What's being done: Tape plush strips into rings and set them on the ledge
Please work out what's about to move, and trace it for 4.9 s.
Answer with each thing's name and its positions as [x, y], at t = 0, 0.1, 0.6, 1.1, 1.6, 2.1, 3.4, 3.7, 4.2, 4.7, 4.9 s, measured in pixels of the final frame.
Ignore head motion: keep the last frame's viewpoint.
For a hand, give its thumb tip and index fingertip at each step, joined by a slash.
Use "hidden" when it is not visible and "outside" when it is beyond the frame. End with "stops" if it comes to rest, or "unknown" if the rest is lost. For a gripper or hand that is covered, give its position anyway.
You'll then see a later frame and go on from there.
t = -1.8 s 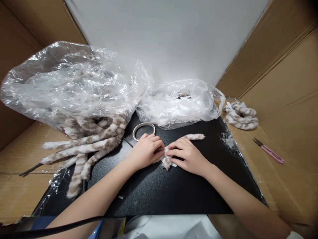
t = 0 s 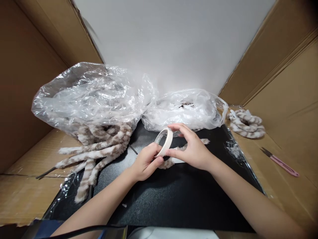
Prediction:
white tape roll: [163, 143] [163, 144] [162, 144] [169, 147] [167, 143] [160, 141] [161, 142] [160, 141] [161, 142] stops
left hand: [163, 157]/[163, 159] [162, 160]/[162, 162] [166, 159]/[163, 161] [164, 156]/[167, 159] [159, 155]/[163, 157] [161, 155]/[161, 157] [165, 153]/[161, 158] stops
right hand: [166, 150]/[167, 130] [165, 153]/[164, 131] [169, 151]/[165, 133] [174, 134]/[172, 134] [168, 148]/[174, 137] [165, 150]/[170, 143] [172, 143]/[172, 142] [170, 144]/[174, 137] [168, 144]/[175, 139] [174, 143]/[174, 142] [173, 148]/[174, 147]

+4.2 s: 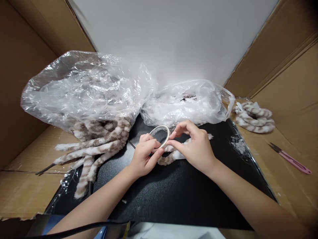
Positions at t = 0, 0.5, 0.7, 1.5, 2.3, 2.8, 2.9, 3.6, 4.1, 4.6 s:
white tape roll: [160, 138] [161, 139] [160, 139] [156, 135] [156, 135] [157, 139] [159, 141] [150, 135] [146, 132] [143, 136]
brown and white striped plush strip: [172, 151] [172, 151] [172, 151] [172, 151] [172, 151] [172, 151] [172, 151] [172, 151] [172, 151] [187, 150]
piece of white tape: hidden hidden hidden [174, 156] [169, 149] [165, 148] [165, 149] [211, 138] [253, 129] [202, 138]
left hand: [162, 149]/[159, 155] [164, 149]/[160, 156] [163, 147]/[160, 153] [160, 146]/[155, 152] [158, 141]/[155, 149] [160, 142]/[149, 155] [161, 142]/[148, 155] [166, 145]/[154, 158] [150, 141]/[148, 136] [177, 147]/[175, 153]
right hand: [168, 140]/[176, 135] [174, 139]/[175, 139] [173, 145]/[174, 143] [180, 154]/[187, 148] [181, 136]/[190, 134] [169, 145]/[171, 149] [170, 147]/[170, 150] [184, 164]/[181, 168] [236, 160]/[259, 134] [196, 154]/[206, 139]

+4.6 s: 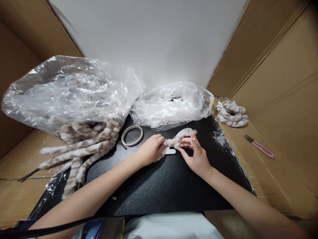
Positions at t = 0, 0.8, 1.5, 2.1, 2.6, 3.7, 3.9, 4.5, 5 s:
brown and white striped plush strip: [170, 144] [163, 158] [161, 164] [161, 162] [162, 163] [160, 164] [160, 164] [160, 160] [159, 155]
piece of white tape: [186, 133] [186, 129] [188, 125] [189, 127] [189, 125] [173, 155] [174, 154] [171, 145] [164, 148]
left hand: [165, 144]/[163, 149] [164, 142]/[166, 145] [166, 148]/[167, 144] [167, 152]/[164, 155] [167, 149]/[165, 153] [162, 150]/[165, 158] [166, 154]/[168, 159] [164, 147]/[166, 155] [154, 134]/[156, 144]
right hand: [182, 148]/[188, 134] [172, 149]/[193, 128] [171, 147]/[193, 122] [171, 149]/[192, 124] [180, 142]/[185, 128] [164, 153]/[166, 158] [167, 153]/[172, 161] [165, 151]/[171, 160] [163, 153]/[161, 156]

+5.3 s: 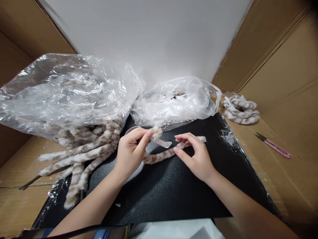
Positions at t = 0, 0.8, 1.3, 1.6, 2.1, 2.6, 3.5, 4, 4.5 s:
brown and white striped plush strip: [160, 157] [165, 159] [168, 153] [166, 151] [174, 153] [181, 163] [178, 166] [178, 166] [177, 162]
piece of white tape: [163, 143] [171, 147] [165, 156] [177, 162] [168, 170] [170, 157] [173, 148] [173, 149] [173, 145]
left hand: [151, 133]/[154, 140] [158, 141]/[161, 147] [152, 137]/[156, 145] [163, 142]/[166, 149] [170, 156]/[166, 159] [178, 177]/[175, 180] [175, 164]/[172, 168] [182, 166]/[174, 168] [177, 160]/[171, 162]
right hand: [174, 149]/[173, 140] [179, 148]/[176, 146] [188, 136]/[186, 132] [174, 147]/[166, 132] [179, 158]/[181, 166] [169, 163]/[173, 166] [171, 156]/[170, 157] [170, 155]/[172, 157] [170, 152]/[171, 153]

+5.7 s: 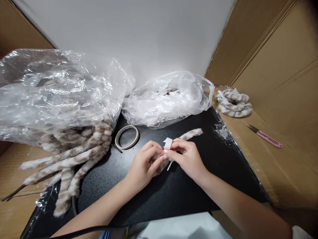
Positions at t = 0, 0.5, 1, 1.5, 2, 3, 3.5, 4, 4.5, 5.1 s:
brown and white striped plush strip: [165, 161] [163, 168] [160, 170] [159, 171] [159, 165] [163, 173] [161, 171] [163, 169] [165, 171] [167, 174]
piece of white tape: [168, 143] [167, 145] [161, 157] [161, 162] [159, 163] [160, 155] [160, 158] [164, 158] stops
left hand: [165, 156]/[165, 158] [166, 159]/[161, 160] [164, 155]/[157, 154] [161, 158]/[155, 154] [161, 154]/[157, 149] [161, 159]/[154, 154] [160, 154]/[162, 153] [162, 159]/[167, 156] [165, 156]/[163, 154] [163, 160]/[161, 155]
right hand: [164, 152]/[166, 154] [164, 152]/[165, 156] [162, 158]/[160, 163] [162, 160]/[162, 166] [164, 156]/[160, 150] [163, 155]/[163, 155] [163, 158]/[164, 161] [163, 158]/[167, 159] [165, 158]/[163, 153] [164, 156]/[164, 156]

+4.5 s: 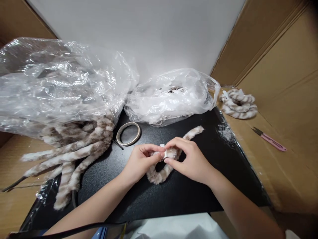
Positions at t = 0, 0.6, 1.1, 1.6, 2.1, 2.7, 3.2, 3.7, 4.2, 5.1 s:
brown and white striped plush strip: [166, 169] [168, 173] [170, 175] [170, 178] [167, 172] [163, 165] [167, 155] [162, 164] [161, 167] [161, 160]
left hand: [167, 155]/[165, 152] [165, 159]/[163, 153] [167, 156]/[159, 147] [165, 160]/[165, 157] [164, 155]/[161, 143] [161, 153]/[159, 153] [160, 158]/[164, 159] [161, 151]/[157, 154] [161, 150]/[153, 153] [160, 153]/[154, 155]
right hand: [167, 156]/[166, 151] [166, 154]/[166, 155] [168, 157]/[168, 157] [170, 155]/[173, 154] [170, 152]/[174, 152] [170, 153]/[165, 156] [172, 149]/[173, 151] [168, 158]/[163, 166] [168, 158]/[164, 168] [165, 160]/[169, 157]

